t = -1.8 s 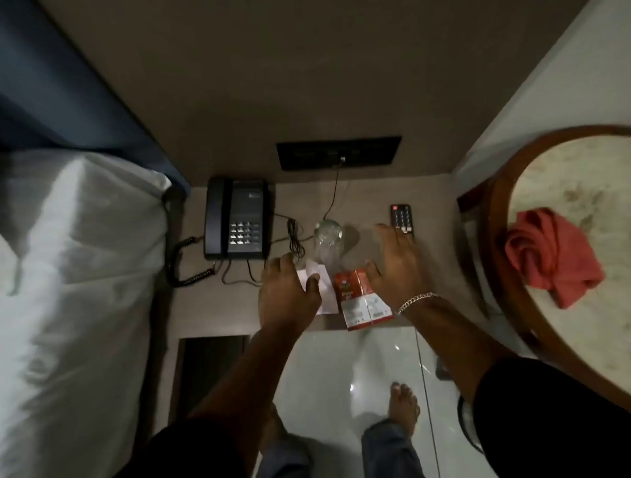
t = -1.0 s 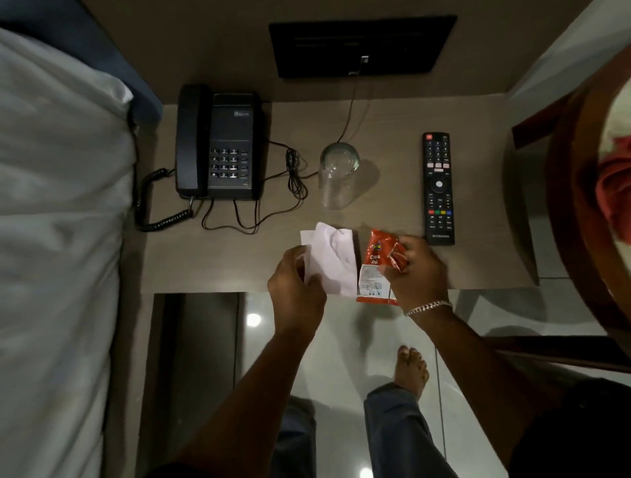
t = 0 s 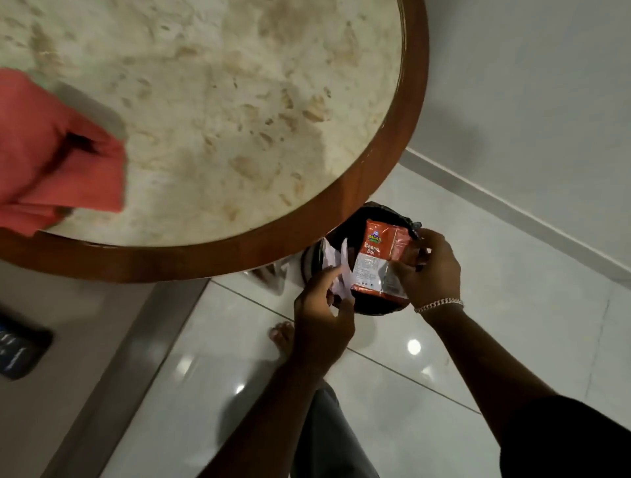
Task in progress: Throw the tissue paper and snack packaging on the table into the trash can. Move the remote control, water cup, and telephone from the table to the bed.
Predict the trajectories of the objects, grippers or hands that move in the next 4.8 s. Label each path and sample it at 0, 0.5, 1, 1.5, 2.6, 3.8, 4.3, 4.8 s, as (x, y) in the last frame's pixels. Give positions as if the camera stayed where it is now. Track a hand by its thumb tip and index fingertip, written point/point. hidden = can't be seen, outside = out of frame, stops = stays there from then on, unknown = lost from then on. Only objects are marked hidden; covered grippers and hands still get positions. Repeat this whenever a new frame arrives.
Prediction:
long black remote control: (16, 346) (16, 346) outside outside hidden hidden hidden hidden
left hand: (349, 291)/(343, 273) (121, 368)/(132, 347) outside outside unknown
right hand: (397, 263)/(418, 233) (202, 357)/(210, 332) outside/(1, 318) outside unknown

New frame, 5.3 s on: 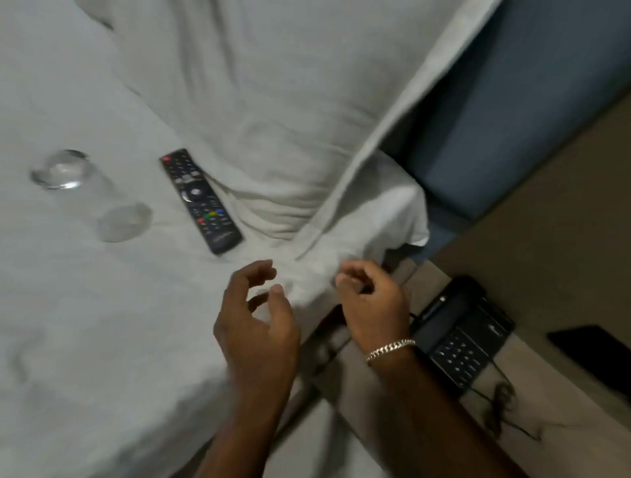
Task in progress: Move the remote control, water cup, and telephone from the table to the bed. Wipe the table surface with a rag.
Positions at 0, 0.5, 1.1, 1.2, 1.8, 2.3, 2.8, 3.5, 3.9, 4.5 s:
black corded telephone: (460, 333) (469, 334) (447, 333) (413, 333) (32, 329) (30, 332) hidden hidden hidden hidden
left hand: (285, 288)/(285, 268) (463, 335)/(449, 311) (436, 358)/(400, 300) (391, 364)/(345, 295) outside/(21, 269) (155, 325)/(149, 281) outside outside outside (558, 456)/(559, 414)
right hand: (351, 280)/(351, 272) (489, 343)/(504, 330) (468, 333)/(487, 307) (429, 331)/(453, 290) (107, 328)/(175, 288) (214, 317)/(231, 301) outside outside outside outside/(588, 475)

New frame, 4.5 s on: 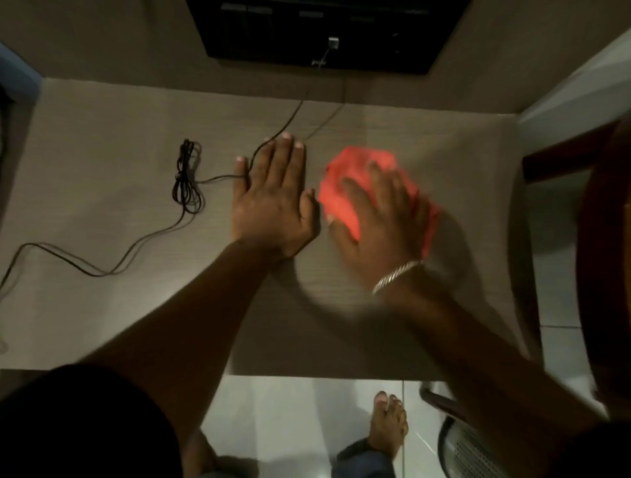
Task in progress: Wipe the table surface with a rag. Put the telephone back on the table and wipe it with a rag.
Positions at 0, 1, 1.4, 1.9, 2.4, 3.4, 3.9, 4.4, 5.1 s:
red rag: (375, 200) (480, 157) (361, 309) (268, 194) (74, 111) (40, 306) (208, 295) (172, 294) (172, 294)
left hand: (309, 190)/(294, 144) (285, 197)/(252, 149) (277, 198)/(252, 149) (217, 205)/(181, 157) (91, 182)/(44, 142) (2, 341)/outside (130, 318)/(73, 267) unknown
right hand: (335, 220)/(346, 183) (434, 150)/(464, 124) (330, 346)/(324, 298) (246, 209)/(259, 172) (79, 146)/(84, 106) (40, 340)/(20, 305) (166, 306)/(191, 269) unknown

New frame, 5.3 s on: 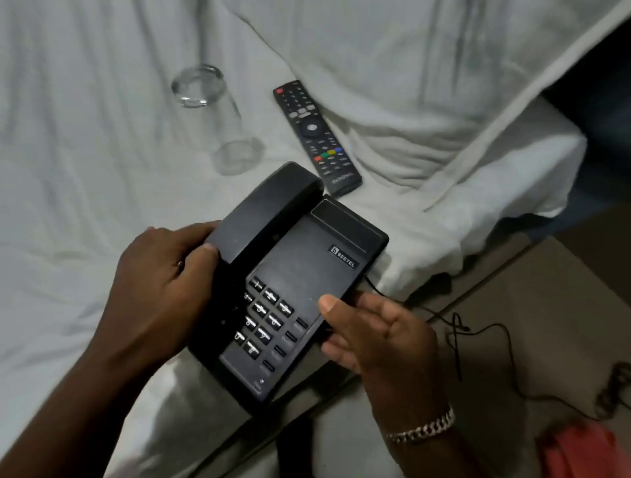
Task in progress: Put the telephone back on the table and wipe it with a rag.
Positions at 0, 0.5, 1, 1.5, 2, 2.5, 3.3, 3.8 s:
black corded telephone: (284, 281) (614, 352) (581, 329) (568, 324) stops
red rag: (582, 452) (582, 452) (582, 452) (585, 476) (624, 344) (584, 344) (563, 314) (571, 283)
left hand: (216, 249)/(256, 251) (556, 293)/(550, 277) (556, 284)/(540, 291) (544, 350)/(514, 294) (545, 363)/(514, 289) (540, 365)/(514, 289) (543, 359)/(520, 288) (530, 359)/(510, 285)
right hand: (337, 310)/(357, 302) (630, 395)/(616, 381) (605, 349)/(595, 350) outside/(576, 453) (610, 348)/outside (565, 352)/(590, 323) (542, 321)/(558, 285) (557, 292)/(577, 261)

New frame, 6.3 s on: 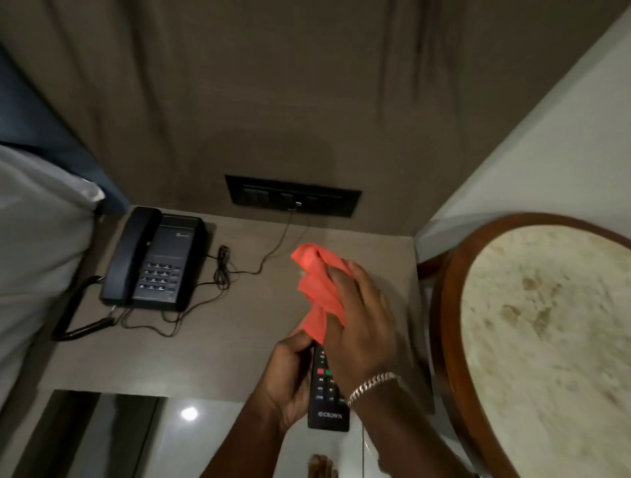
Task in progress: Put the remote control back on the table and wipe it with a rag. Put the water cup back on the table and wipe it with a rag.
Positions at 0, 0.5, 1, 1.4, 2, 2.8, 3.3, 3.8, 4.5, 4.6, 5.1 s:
clear drinking glass: hidden hidden hidden hidden outside hidden hidden (247, 287) (255, 284) (255, 279) (267, 283)
red rag: hidden hidden (348, 332) (161, 300) outside outside (84, 292) (280, 324) (299, 308) (300, 292) (473, 334)

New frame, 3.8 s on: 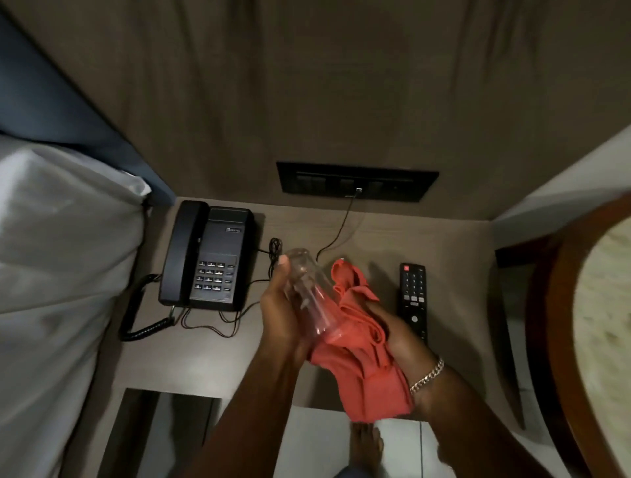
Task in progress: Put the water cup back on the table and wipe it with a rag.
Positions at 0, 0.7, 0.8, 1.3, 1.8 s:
clear drinking glass: (313, 294) (318, 287) (322, 286) (335, 290) (335, 290)
red rag: (361, 345) (379, 323) (384, 308) (623, 370) outside
left hand: (290, 256)/(319, 263) (335, 301)/(308, 270) (351, 300)/(328, 276) (614, 356)/(617, 329) outside
right hand: (344, 299)/(320, 305) (368, 322)/(374, 297) (367, 322)/(376, 278) outside outside

